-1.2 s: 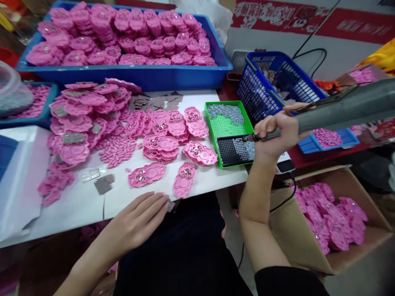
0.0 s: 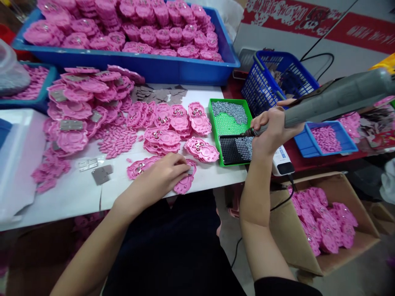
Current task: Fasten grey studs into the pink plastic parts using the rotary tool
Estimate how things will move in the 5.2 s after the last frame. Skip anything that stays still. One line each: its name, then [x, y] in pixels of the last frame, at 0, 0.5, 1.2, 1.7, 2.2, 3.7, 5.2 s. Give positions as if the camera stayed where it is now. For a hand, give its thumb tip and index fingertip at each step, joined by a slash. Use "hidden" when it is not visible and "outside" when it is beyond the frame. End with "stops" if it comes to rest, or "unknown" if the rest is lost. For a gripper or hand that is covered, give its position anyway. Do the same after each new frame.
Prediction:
grey electric screwdriver: [321, 104] [314, 101] [310, 81] [312, 80] [270, 144] [259, 160] hidden
pink oval plastic shell: [185, 177] [185, 176] [188, 187] [191, 190] [190, 191] stops
small grey plate: [189, 171] [190, 168] [192, 177] [194, 179] [194, 181] [194, 181] hidden
left hand: [186, 170]/[192, 171] [186, 171]/[193, 170] [186, 182]/[193, 179] [192, 185]/[196, 182] [191, 186]/[198, 182] [187, 187]/[200, 183] [186, 187]/[200, 187]
right hand: [278, 100]/[279, 104] [270, 104]/[274, 103] [263, 93]/[263, 99] [263, 89]/[274, 94] [216, 149]/[232, 142] [207, 167]/[221, 160] unknown

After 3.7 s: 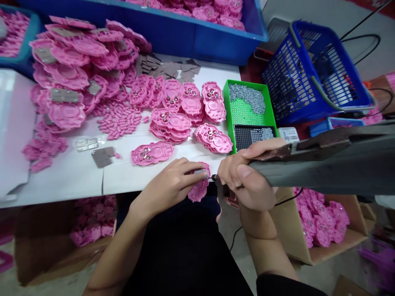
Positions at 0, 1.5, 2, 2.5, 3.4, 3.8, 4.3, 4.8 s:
grey electric screwdriver: [315, 164] hidden hidden outside [380, 81] outside [351, 139] [316, 121]
pink oval plastic shell: [199, 183] [198, 185] [197, 185] [200, 182] [206, 175] [208, 175] [207, 174] [207, 172]
left hand: [197, 179]/[211, 176] [196, 179]/[210, 181] [195, 178]/[212, 181] [195, 179]/[211, 177] [207, 181]/[212, 166] [210, 181]/[215, 167] [210, 180]/[214, 170] [208, 180]/[212, 176]

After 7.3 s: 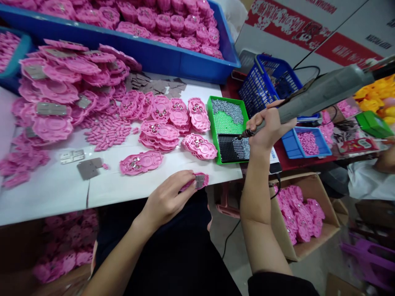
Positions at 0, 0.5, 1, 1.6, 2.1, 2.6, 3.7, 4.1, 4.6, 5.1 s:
grey electric screwdriver: [309, 99] [318, 147] [286, 163] [277, 156] [269, 158] hidden [313, 106] [314, 103] [393, 130] outside
pink oval plastic shell: [196, 181] [195, 181] [195, 181] [195, 180] [194, 180] [195, 180] [195, 181] [194, 176] [179, 179] [179, 179]
left hand: [192, 188]/[199, 186] [193, 189]/[199, 185] [192, 188]/[199, 184] [194, 188]/[197, 185] [196, 188]/[197, 185] [197, 190]/[196, 186] [194, 190]/[197, 186] [195, 185]/[198, 178] [224, 162]/[225, 156] [231, 169]/[229, 171]
right hand: [265, 104]/[270, 107] [267, 136]/[279, 134] [227, 166]/[242, 159] [223, 162]/[235, 155] [217, 163]/[228, 157] unknown

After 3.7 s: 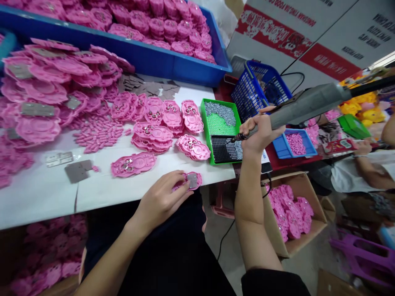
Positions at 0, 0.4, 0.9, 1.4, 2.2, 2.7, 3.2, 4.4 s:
grey electric screwdriver: [296, 109] [297, 105] [358, 130] [362, 162] [267, 150] [254, 145] [261, 142] [346, 175]
pink oval plastic shell: [189, 181] [188, 176] [172, 180] [172, 180] [185, 175] [185, 175] [185, 176] hidden
small grey plate: [193, 181] [191, 175] hidden hidden [190, 174] [190, 173] [189, 174] hidden
left hand: [187, 190]/[191, 186] [189, 185]/[192, 178] [217, 162]/[218, 156] [223, 168]/[221, 170] [191, 180]/[188, 168] [188, 179]/[188, 169] [189, 180]/[188, 169] [211, 179]/[211, 180]
right hand: [258, 109]/[262, 113] [254, 113]/[261, 111] [285, 121]/[290, 123] [287, 148]/[298, 143] [208, 156]/[219, 151] [202, 154]/[214, 147] [197, 153]/[207, 151] [280, 165]/[285, 158]

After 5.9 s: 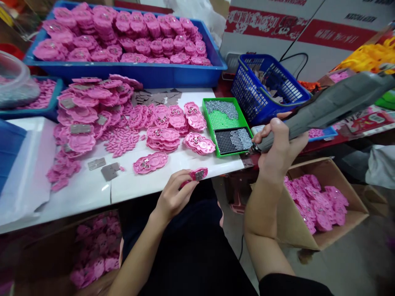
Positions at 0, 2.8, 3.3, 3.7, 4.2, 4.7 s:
grey electric screwdriver: [321, 109] [385, 70] [385, 70] [385, 70] [385, 70] hidden
pink oval plastic shell: [195, 176] [140, 200] [140, 213] [151, 210] [114, 175] [112, 180]
small grey plate: [200, 174] [136, 193] [134, 207] [145, 205] hidden hidden
left hand: [194, 183]/[198, 182] [144, 185]/[147, 183] [139, 198]/[145, 195] [149, 196]/[156, 192] [110, 164]/[121, 159] [105, 167]/[117, 165]
right hand: [275, 117]/[282, 116] [214, 120]/[208, 94] [127, 148]/[127, 147] [126, 141]/[126, 142] [95, 152]/[114, 159] [106, 163]/[105, 168]

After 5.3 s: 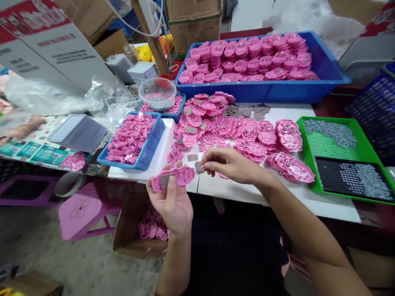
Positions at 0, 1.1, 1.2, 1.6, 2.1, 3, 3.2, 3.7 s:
pink oval plastic shell: [173, 178] [183, 177] [182, 176] [200, 178] [199, 175] [198, 175] [198, 176] [197, 181]
small grey plate: [165, 182] [177, 182] [176, 181] [189, 179] [201, 178] [202, 180] [203, 181] [199, 188]
small grey plate: [200, 167] [192, 158] hidden hidden hidden hidden hidden hidden
left hand: [173, 175]/[163, 169] [183, 174]/[173, 172] [181, 174]/[172, 173] [202, 171]/[193, 165] [192, 163]/[188, 152] [193, 164]/[188, 157] [193, 165]/[186, 158] [187, 169]/[185, 162]
right hand: [203, 165]/[202, 167] [196, 161]/[197, 165] [192, 160]/[193, 165] [192, 165]/[196, 168] [184, 163]/[189, 159] [148, 132]/[147, 132] [146, 131]/[144, 130] [240, 183]/[229, 179]

